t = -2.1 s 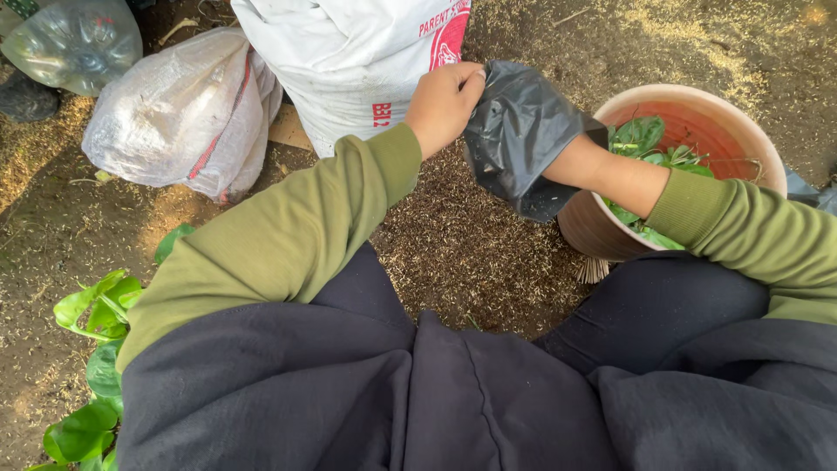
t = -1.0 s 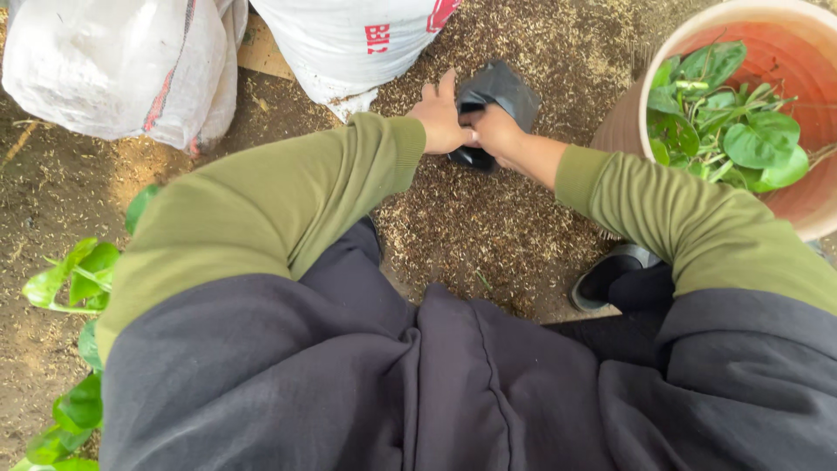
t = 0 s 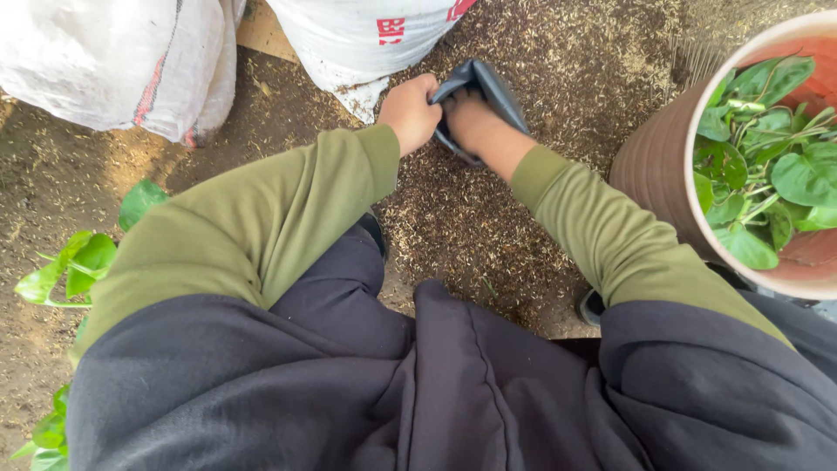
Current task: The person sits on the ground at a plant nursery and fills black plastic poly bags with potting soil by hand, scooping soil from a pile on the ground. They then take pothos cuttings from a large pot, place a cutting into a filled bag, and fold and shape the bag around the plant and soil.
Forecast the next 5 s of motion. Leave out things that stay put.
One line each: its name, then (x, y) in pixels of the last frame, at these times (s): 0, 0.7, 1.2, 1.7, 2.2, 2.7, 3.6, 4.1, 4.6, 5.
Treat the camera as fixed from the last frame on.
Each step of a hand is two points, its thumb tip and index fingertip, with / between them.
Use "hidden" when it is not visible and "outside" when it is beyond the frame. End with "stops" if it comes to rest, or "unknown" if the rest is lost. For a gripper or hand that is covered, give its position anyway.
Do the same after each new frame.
black plastic poly bag: (476, 107) (478, 114) (476, 121) (477, 118) (485, 109) (492, 134) (501, 112) (485, 116) (488, 117) (480, 120)
left hand: (432, 109)/(433, 103) (446, 108)/(432, 82) (422, 112)/(426, 97) (430, 123)/(452, 107) (440, 125)/(458, 67) (468, 114)/(480, 65) (452, 135)/(470, 82) (449, 147)/(463, 97) (461, 139)/(458, 84) (455, 148)/(464, 91)
right hand: (444, 109)/(438, 95) (462, 108)/(458, 101) (464, 141)/(453, 121) (511, 67)/(521, 7) (517, 97)/(530, 51) (479, 106)/(487, 53) (493, 177)/(518, 123) (537, 143)/(546, 116) (478, 151)/(474, 95) (513, 156)/(531, 100)

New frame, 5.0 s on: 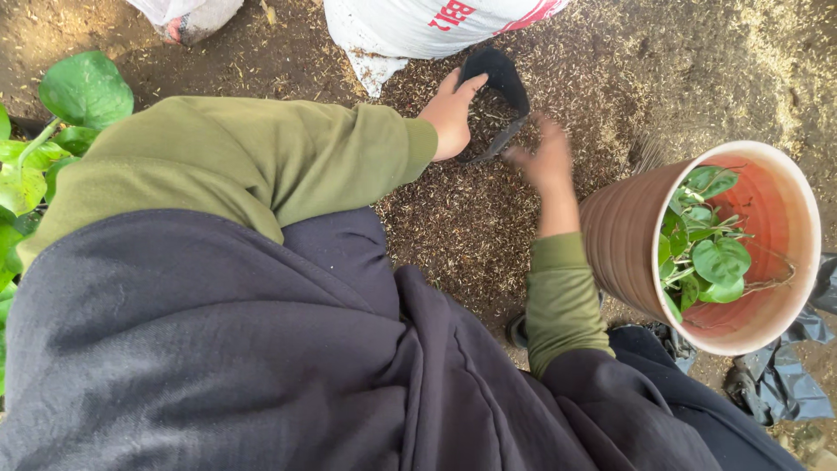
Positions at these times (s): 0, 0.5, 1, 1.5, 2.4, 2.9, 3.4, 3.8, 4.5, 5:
black plastic poly bag: (489, 107) (485, 113) (513, 133) (504, 128) (503, 124) (498, 127) (495, 125) (490, 129) stops
left hand: (456, 126)/(483, 74) (442, 125)/(469, 88) (463, 138)/(486, 101) (452, 137)/(474, 93) (456, 133)/(468, 87) (462, 137)/(473, 88) (459, 139)/(463, 80) (459, 145)/(463, 94) (466, 151)/(472, 96) (464, 150)/(477, 94)
right hand: (504, 154)/(535, 109) (491, 185)/(508, 153) (553, 116)/(577, 89) (572, 108)/(573, 85) (533, 151)/(546, 129) (515, 120)/(537, 77) (510, 133)/(516, 88) (476, 212)/(504, 165) (518, 138)/(537, 101) (513, 155)/(533, 108)

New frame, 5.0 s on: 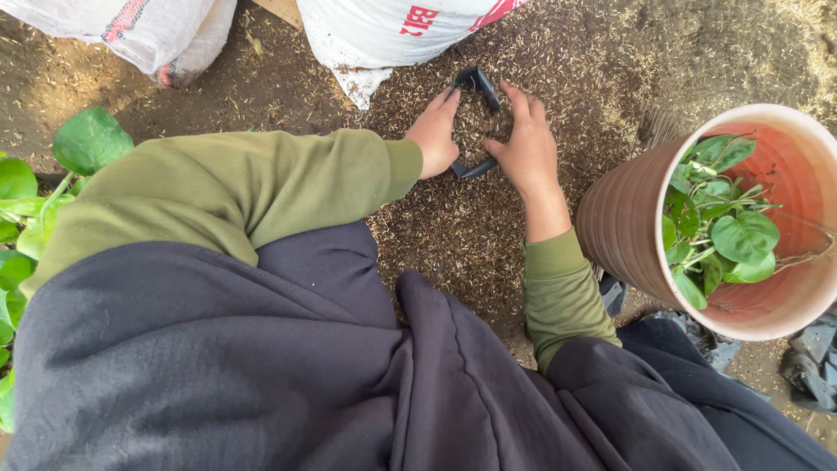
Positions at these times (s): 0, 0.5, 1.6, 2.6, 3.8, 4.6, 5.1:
black plastic poly bag: (475, 123) (484, 125) (466, 136) (465, 142) (448, 124) (455, 107) (468, 118)
left hand: (448, 144)/(454, 87) (449, 150)/(469, 98) (447, 111)/(467, 112) (429, 112)/(422, 112) (418, 145)/(415, 146) (408, 99)/(418, 100) (418, 112)/(425, 104)
right hand: (496, 143)/(509, 93) (493, 114)/(512, 90) (505, 111)/(504, 99) (506, 127)/(507, 125) (489, 109)/(490, 100) (480, 127)/(486, 110) (509, 129)/(506, 117)

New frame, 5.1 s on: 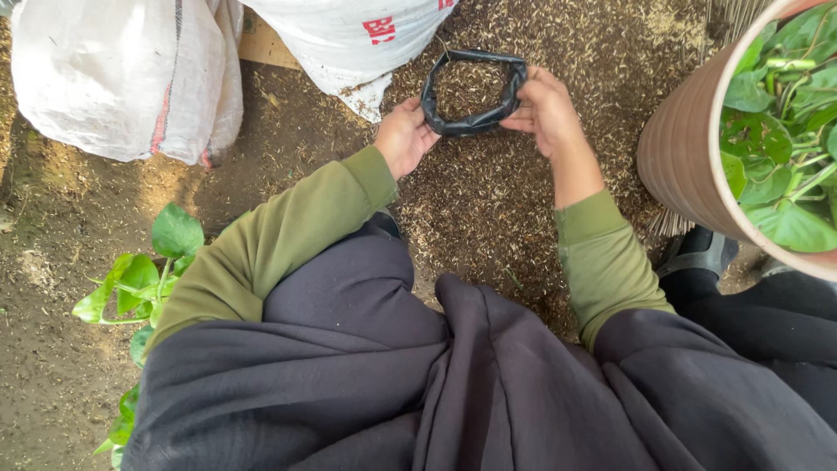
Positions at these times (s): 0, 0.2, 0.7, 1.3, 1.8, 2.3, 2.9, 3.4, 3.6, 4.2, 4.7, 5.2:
black plastic poly bag: (472, 93) (471, 96) (468, 101) (473, 108) (462, 138) (475, 134) (465, 131) (461, 127) (462, 127) (473, 117) stops
left hand: (424, 104)/(429, 93) (422, 110)/(430, 101) (412, 95)/(423, 102) (428, 96)/(435, 98) (436, 91)/(442, 101) (451, 115)/(437, 106) (440, 109)/(434, 88) (427, 98)/(427, 86) (426, 101)/(424, 94) (444, 159)/(446, 142) (432, 149)/(430, 139) (441, 149)/(433, 135)
right hand: (515, 92)/(509, 79) (517, 92)/(510, 83) (519, 75)/(509, 82) (493, 80)/(499, 57) (474, 100)/(476, 88) (490, 83)/(497, 79) (479, 89)/(477, 80) (482, 85)/(488, 78) (470, 87)/(473, 72) (499, 79)/(499, 64) (491, 163)/(496, 144) (496, 152)/(500, 139)

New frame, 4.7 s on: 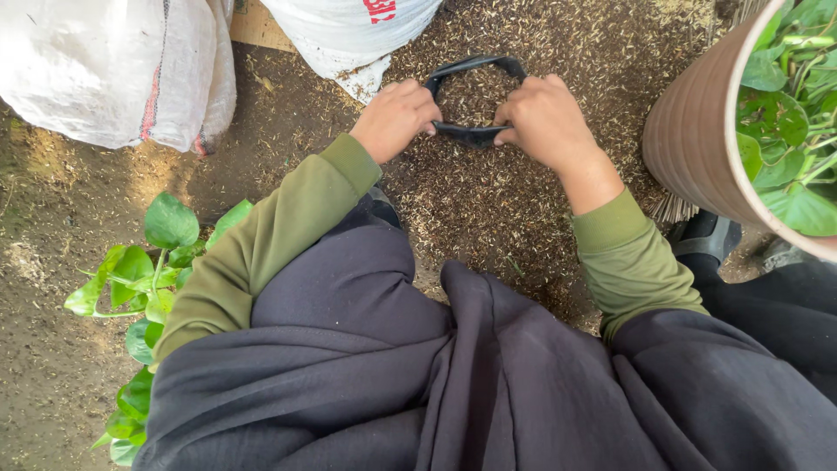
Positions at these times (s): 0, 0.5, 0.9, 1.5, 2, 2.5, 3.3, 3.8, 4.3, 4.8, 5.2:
black plastic poly bag: (472, 101) (473, 104) (470, 103) (469, 105) (480, 82) (485, 79) (480, 81) (472, 90) (468, 92) (458, 98) (459, 105)
left hand: (433, 132)/(432, 121) (443, 131)/(435, 116) (450, 124)/(443, 120) (451, 141)/(442, 130) (444, 107)/(441, 107) (441, 105)/(445, 108) (437, 97)/(439, 99) (467, 118)/(461, 114) (471, 131)/(465, 126) (473, 150)/(469, 142) (471, 156)/(469, 148)
right hand: (495, 145)/(500, 126) (499, 134)/(504, 121) (492, 135)/(501, 119) (492, 139)/(494, 127) (508, 83)/(510, 83) (459, 129)/(456, 123) (512, 94)/(514, 91) (483, 123)/(487, 118) (498, 91)/(518, 74) (501, 89)/(513, 73) (502, 83)/(495, 83)

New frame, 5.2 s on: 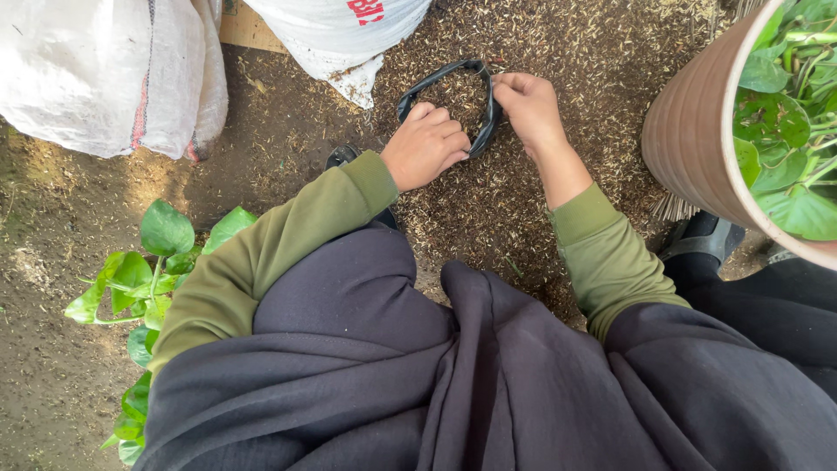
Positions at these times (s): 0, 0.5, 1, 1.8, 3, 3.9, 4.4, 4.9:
black plastic poly bag: (451, 106) (467, 115) (465, 113) (472, 95) (459, 125) stops
left hand: (464, 158)/(462, 150) (460, 164)/(457, 155) (448, 158)/(444, 146) (431, 131)/(433, 132) (426, 95)/(433, 83) (431, 106)/(444, 99) (438, 106)/(434, 98) (432, 97)/(424, 91)
right hand: (495, 83)/(488, 82) (507, 72)/(509, 99) (492, 74)/(497, 63) (513, 94)/(510, 61) (488, 106)/(491, 103) (473, 92)/(481, 100) (487, 78)/(490, 106) (482, 91)/(473, 82)

